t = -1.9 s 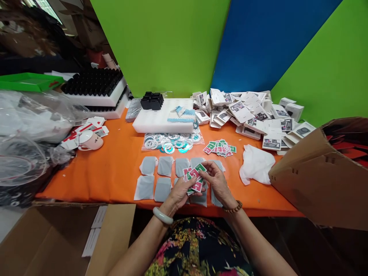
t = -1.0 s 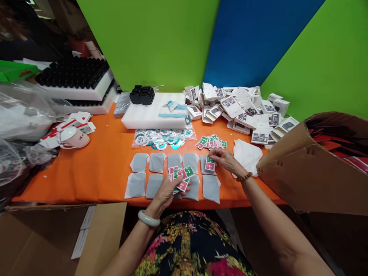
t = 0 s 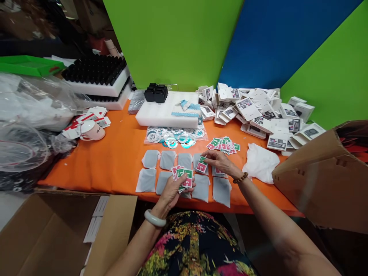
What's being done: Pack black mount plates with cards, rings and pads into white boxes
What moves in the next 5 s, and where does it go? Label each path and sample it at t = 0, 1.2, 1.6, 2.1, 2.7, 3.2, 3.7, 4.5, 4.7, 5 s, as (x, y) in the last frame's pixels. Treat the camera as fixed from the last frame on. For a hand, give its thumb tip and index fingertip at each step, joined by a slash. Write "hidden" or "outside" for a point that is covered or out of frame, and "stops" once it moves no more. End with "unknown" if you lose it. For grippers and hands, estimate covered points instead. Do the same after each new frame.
handful of green and pink cards: (183, 178) (170, 177) (163, 179) (157, 182) (153, 183) (144, 189) (144, 191) (130, 206) (136, 201) (145, 198)
green and pink card: hidden hidden hidden (172, 168) (166, 163) hidden hidden (168, 161) stops
left hand: (190, 173)/(189, 175) (176, 173)/(174, 174) (168, 175)/(167, 175) (164, 174)/(166, 174) (154, 177)/(158, 175) (146, 180)/(150, 182) (145, 186)/(148, 183) (130, 199)/(138, 197) (137, 196)/(143, 192) (149, 191)/(152, 188)
right hand: (205, 159)/(203, 158) (186, 162)/(189, 163) (187, 157)/(188, 157) (169, 164)/(172, 162) (161, 165)/(163, 164) (153, 158)/(157, 157) (149, 163)/(151, 161) (147, 177)/(149, 178) (147, 178)/(149, 177) (149, 187)/(155, 190)

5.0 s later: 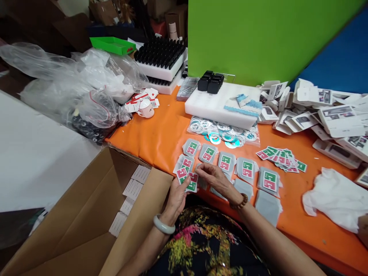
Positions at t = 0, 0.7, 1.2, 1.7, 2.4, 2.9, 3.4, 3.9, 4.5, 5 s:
handful of green and pink cards: (187, 179) (182, 181) (197, 182) (199, 183) (214, 187) (232, 191) (232, 199) (235, 199) (266, 200) (289, 157)
green and pink card: hidden hidden hidden hidden hidden hidden (248, 189) (266, 205) (262, 204) (262, 204)
left hand: (193, 175)/(193, 173) (187, 176)/(187, 174) (202, 177)/(203, 175) (205, 179)/(204, 179) (226, 184)/(220, 188) (245, 195)/(238, 195) (246, 201)/(237, 200) (245, 191)/(237, 198) (282, 187)/(270, 197) (278, 150)/(275, 149)
right hand: (194, 171)/(197, 176) (207, 169)/(209, 172) (206, 179)/(207, 178) (225, 177)/(225, 178) (245, 182)/(247, 184) (250, 187)/(249, 186) (268, 185)/(265, 192) (283, 199)/(281, 206) (280, 191)/(273, 188) (301, 150)/(298, 150)

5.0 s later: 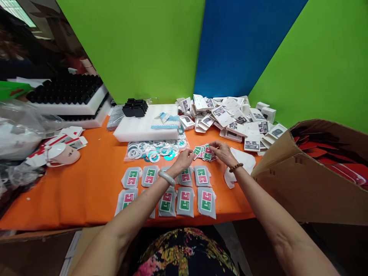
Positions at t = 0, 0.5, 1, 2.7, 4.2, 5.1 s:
handful of teal and white rings: hidden hidden hidden hidden (165, 155) (158, 163)
right hand: (210, 147)/(210, 147) (209, 156)/(213, 147) (212, 149)/(215, 144) (166, 154)/(171, 151) (172, 146)/(171, 149) (159, 161)/(163, 157)

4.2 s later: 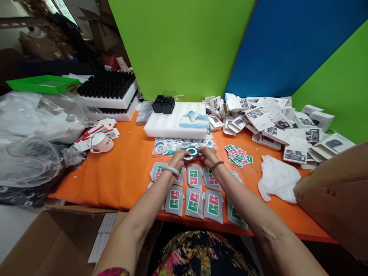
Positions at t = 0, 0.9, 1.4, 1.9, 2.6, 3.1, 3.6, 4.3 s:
handful of teal and white rings: (191, 153) (188, 161) (167, 148) (163, 163) (193, 183) (209, 198) (211, 203) (198, 198)
teal ring: hidden hidden (186, 158) (186, 158) (234, 174) (234, 181) stops
right hand: (200, 145)/(199, 147) (190, 159)/(192, 155) (198, 154)/(199, 155) (185, 163)/(187, 155) (237, 170)/(241, 172) (240, 176)/(240, 177) (218, 195)/(221, 198) (209, 186)/(213, 189)

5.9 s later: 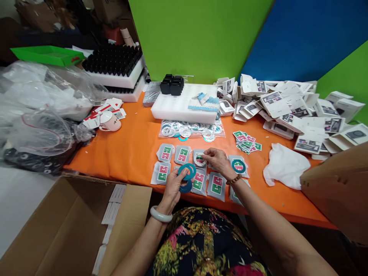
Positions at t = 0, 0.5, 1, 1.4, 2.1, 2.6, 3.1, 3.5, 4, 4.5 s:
handful of teal and white rings: (186, 177) (184, 178) (171, 181) (170, 180) (162, 185) (161, 191) (148, 206) (166, 200) (162, 201) (186, 199)
teal ring: hidden (187, 168) (182, 155) stops
teal ring: hidden hidden hidden (173, 171) (166, 155) stops
left hand: (190, 168)/(187, 171) (186, 166)/(187, 169) (170, 171)/(173, 173) (171, 171)/(173, 171) (164, 179)/(163, 175) (158, 181)/(162, 181) (146, 197)/(149, 197) (167, 191)/(170, 189) (162, 191)/(163, 192) (189, 192)/(185, 193)
right hand: (202, 155)/(205, 157) (189, 165)/(192, 165) (184, 152)/(185, 152) (171, 167)/(174, 167) (164, 158)/(166, 160) (163, 180)/(169, 180) (160, 172)/(164, 173) (168, 190)/(175, 189) (179, 178)/(183, 177) (189, 193)/(195, 193)

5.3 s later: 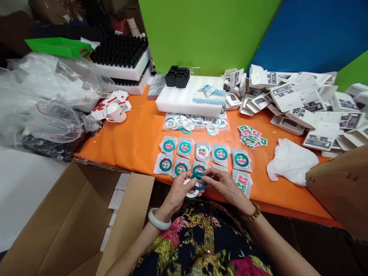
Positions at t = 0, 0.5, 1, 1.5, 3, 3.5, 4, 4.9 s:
handful of teal and white rings: (192, 188) (196, 185) (214, 186) (215, 176) hidden hidden (209, 121) hidden
teal ring: (200, 182) (219, 176) (219, 174) (219, 174) (219, 174) (219, 174) (219, 174) hidden
left hand: (200, 178)/(194, 179) (200, 173)/(195, 175) (221, 174)/(214, 179) (218, 169)/(213, 166) (193, 112)/(193, 114) unknown
right hand: (201, 175)/(203, 178) (220, 172)/(224, 173) (217, 181)/(220, 182) (245, 173)/(246, 175) (258, 178)/(253, 180) (249, 188)/(249, 177) (259, 185)/(258, 174) outside

